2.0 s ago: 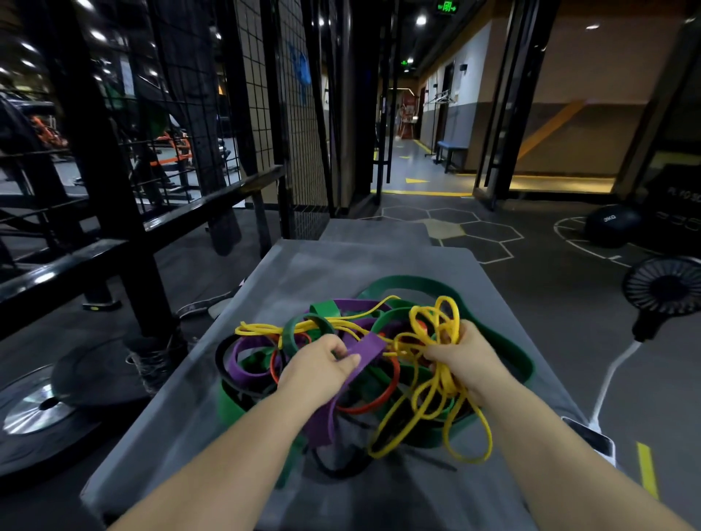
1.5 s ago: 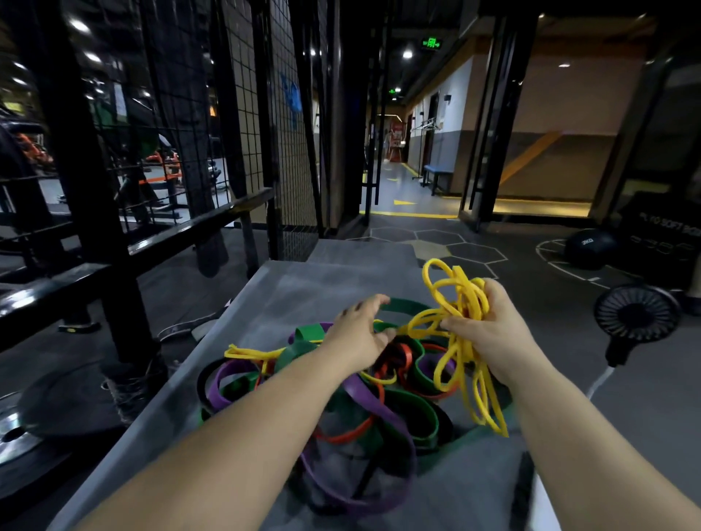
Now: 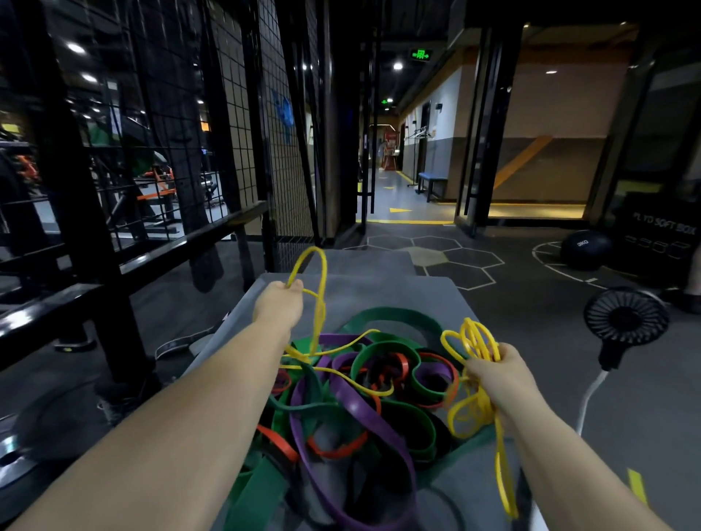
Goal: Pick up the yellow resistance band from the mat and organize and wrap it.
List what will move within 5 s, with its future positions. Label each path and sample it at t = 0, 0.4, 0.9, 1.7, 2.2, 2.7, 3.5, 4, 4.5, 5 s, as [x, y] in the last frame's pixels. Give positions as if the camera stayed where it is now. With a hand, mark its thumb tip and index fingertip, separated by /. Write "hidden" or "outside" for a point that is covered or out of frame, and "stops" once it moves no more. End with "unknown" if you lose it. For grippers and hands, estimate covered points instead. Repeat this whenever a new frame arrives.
yellow resistance band: [479, 383] [450, 379] [389, 438] outside outside outside outside outside outside outside
yellow resistance band: [315, 323] [348, 397] stops
left hand: [295, 278]/[294, 294] [359, 324]/[361, 314] [384, 357]/[376, 375] [311, 507]/[325, 488] outside outside outside outside outside outside
right hand: [467, 367]/[475, 362] [428, 365]/[447, 354] [388, 375]/[360, 390] [319, 515]/outside outside outside [374, 521]/[344, 512] [425, 466]/[409, 502] [390, 519]/outside outside

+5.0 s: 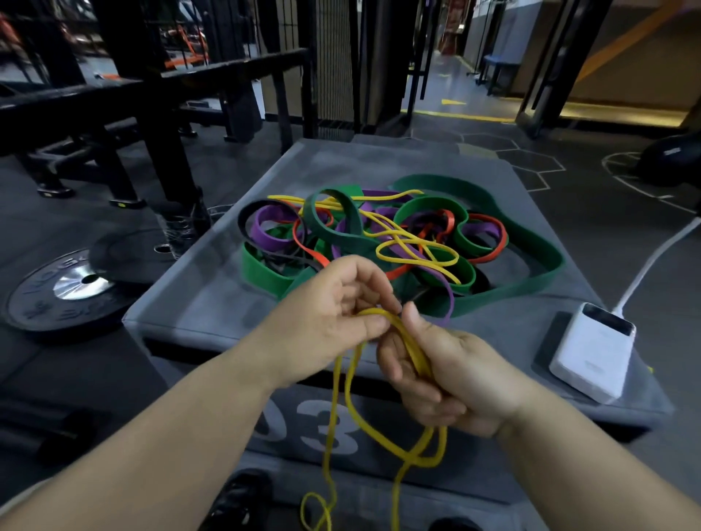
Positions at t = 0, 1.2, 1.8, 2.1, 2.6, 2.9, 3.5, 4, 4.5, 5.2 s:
yellow resistance band: [392, 389] [395, 376] [430, 358] [464, 334] [470, 348] [425, 380] [427, 384] [407, 409] [407, 399] [414, 391]
left hand: [393, 326]/[390, 296] [356, 276]/[354, 292] [400, 317]/[409, 347] [414, 394]/[408, 400] [423, 372]/[417, 372] [428, 361]/[417, 326] [356, 308]/[368, 321] [394, 306]/[414, 311] [399, 293]/[410, 318] [407, 294]/[398, 310]
right hand: [403, 298]/[391, 374] [435, 291]/[446, 337] [473, 263]/[422, 273] [500, 244]/[478, 217] [474, 266]/[477, 234] [413, 305]/[396, 322] [441, 300]/[426, 356] [419, 335]/[414, 375] [425, 313]/[436, 354] [432, 355]/[437, 394]

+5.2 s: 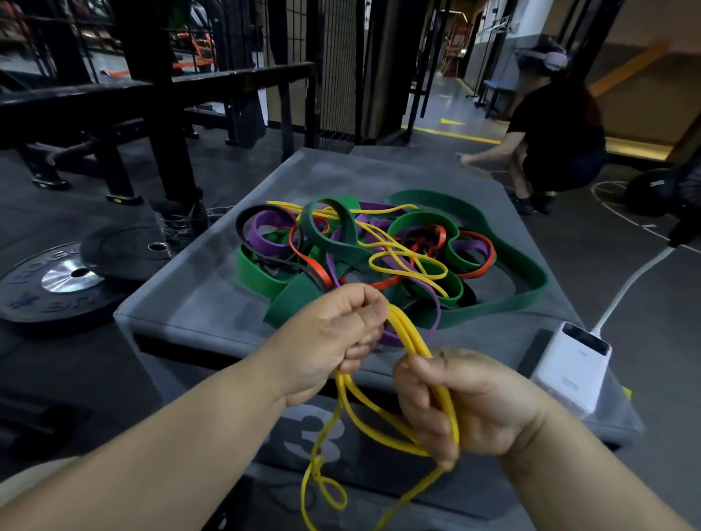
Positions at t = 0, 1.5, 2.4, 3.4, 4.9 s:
yellow resistance band: [396, 394] [476, 367] [409, 393] [401, 408] [442, 365]
left hand: [395, 303]/[386, 318] [394, 393]/[401, 407] [376, 315]/[373, 335] [396, 332]/[392, 344] [391, 320]/[404, 328]
right hand: [414, 360]/[418, 398] [508, 262]/[501, 247] [438, 296]/[410, 325] [417, 333]/[422, 367] [443, 317]/[403, 267]

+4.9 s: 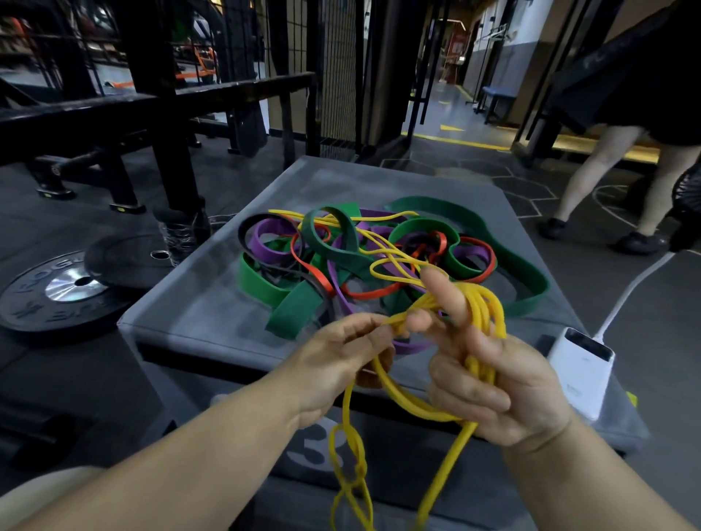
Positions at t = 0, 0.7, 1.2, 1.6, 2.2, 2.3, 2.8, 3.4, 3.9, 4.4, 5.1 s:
yellow resistance band: [444, 372] [489, 345] [460, 363] [431, 371] [459, 370] [452, 376] [409, 416] [411, 430] [422, 433] [476, 378] [496, 367]
left hand: [392, 327]/[406, 335] [393, 409]/[392, 419] [422, 395]/[417, 392] [418, 377]/[409, 360] [387, 378]/[374, 374] [380, 360]/[378, 366] [404, 379]/[390, 377] [393, 360]/[384, 347] [402, 366]/[397, 363] [373, 390]/[374, 379] [363, 362]/[373, 368]
right hand: [444, 324]/[404, 275] [572, 257]/[554, 307] [463, 288]/[456, 324] [409, 317]/[405, 316] [437, 305]/[436, 318] [427, 310]/[429, 328] [400, 322]/[386, 403] [375, 381]/[390, 410] [421, 336]/[441, 390] [494, 279]/[502, 326] [536, 270]/[535, 318]

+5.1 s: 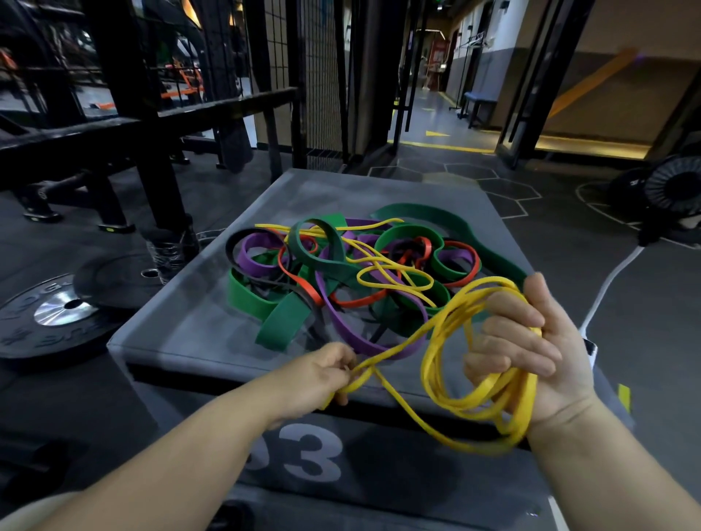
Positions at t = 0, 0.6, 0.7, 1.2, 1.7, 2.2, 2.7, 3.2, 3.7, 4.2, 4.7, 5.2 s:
yellow resistance band: [476, 367] [487, 355] [488, 354] [489, 350] [482, 357] [482, 345] [473, 338] [465, 339] [434, 376] [470, 336] [476, 334] [484, 330]
left hand: [352, 370]/[361, 375] [356, 365]/[359, 360] [352, 362]/[353, 357] [288, 312]/[290, 306] [338, 359]/[333, 347] [251, 290]/[263, 292] [256, 278]/[266, 265] [305, 289]/[314, 280] [382, 351]/[399, 318] [267, 273]/[292, 282] [264, 277]/[251, 308] [243, 263]/[250, 267]
right hand: [508, 271]/[507, 318] [531, 265]/[521, 307] [532, 263]/[521, 306] [529, 268]/[520, 309] [513, 273]/[502, 310] [521, 273]/[507, 308] [521, 272]/[516, 308] [515, 272]/[503, 310] [443, 301]/[437, 333] [520, 276]/[517, 303] [520, 271]/[523, 301] [541, 272]/[541, 301]

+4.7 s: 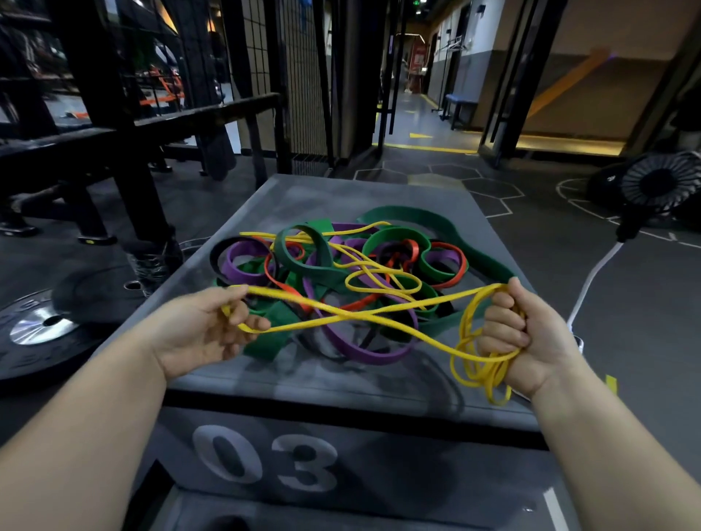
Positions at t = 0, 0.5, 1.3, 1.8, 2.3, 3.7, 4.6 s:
yellow resistance band: [466, 337] [473, 333] [480, 332] [479, 330] [477, 335] [471, 349] [403, 400]
left hand: [250, 288]/[237, 321] [227, 274]/[235, 278] [244, 322]/[248, 302] [234, 289]/[248, 290] [254, 312]/[243, 316] [274, 308]/[281, 318] [405, 393]/[390, 374]
right hand: [506, 272]/[510, 302] [527, 272]/[528, 301] [535, 272]/[537, 302] [533, 274]/[534, 302] [530, 274]/[531, 302] [520, 280]/[516, 306] [374, 365]/[361, 375]

